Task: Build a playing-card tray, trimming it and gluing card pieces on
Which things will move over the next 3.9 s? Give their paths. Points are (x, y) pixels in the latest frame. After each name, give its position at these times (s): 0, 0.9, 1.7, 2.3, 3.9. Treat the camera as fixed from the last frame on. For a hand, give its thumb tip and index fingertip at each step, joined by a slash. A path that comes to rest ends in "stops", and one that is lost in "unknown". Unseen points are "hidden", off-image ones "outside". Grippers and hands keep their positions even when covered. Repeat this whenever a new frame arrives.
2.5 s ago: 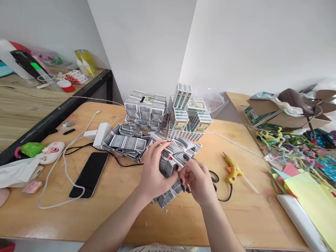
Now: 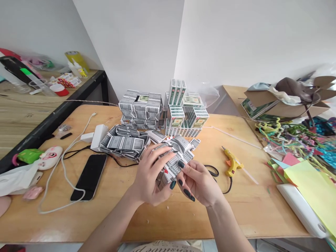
playing-card tray: (171, 161) (168, 169) (174, 180) (172, 176) (172, 177)
left hand: (172, 181)/(177, 156) (164, 156)/(171, 149) (155, 143)/(163, 145) (159, 146)/(166, 147) (159, 147)/(159, 149)
right hand: (181, 163)/(182, 181) (179, 154)/(170, 164) (192, 148)/(186, 144) (189, 153)/(189, 149) unknown

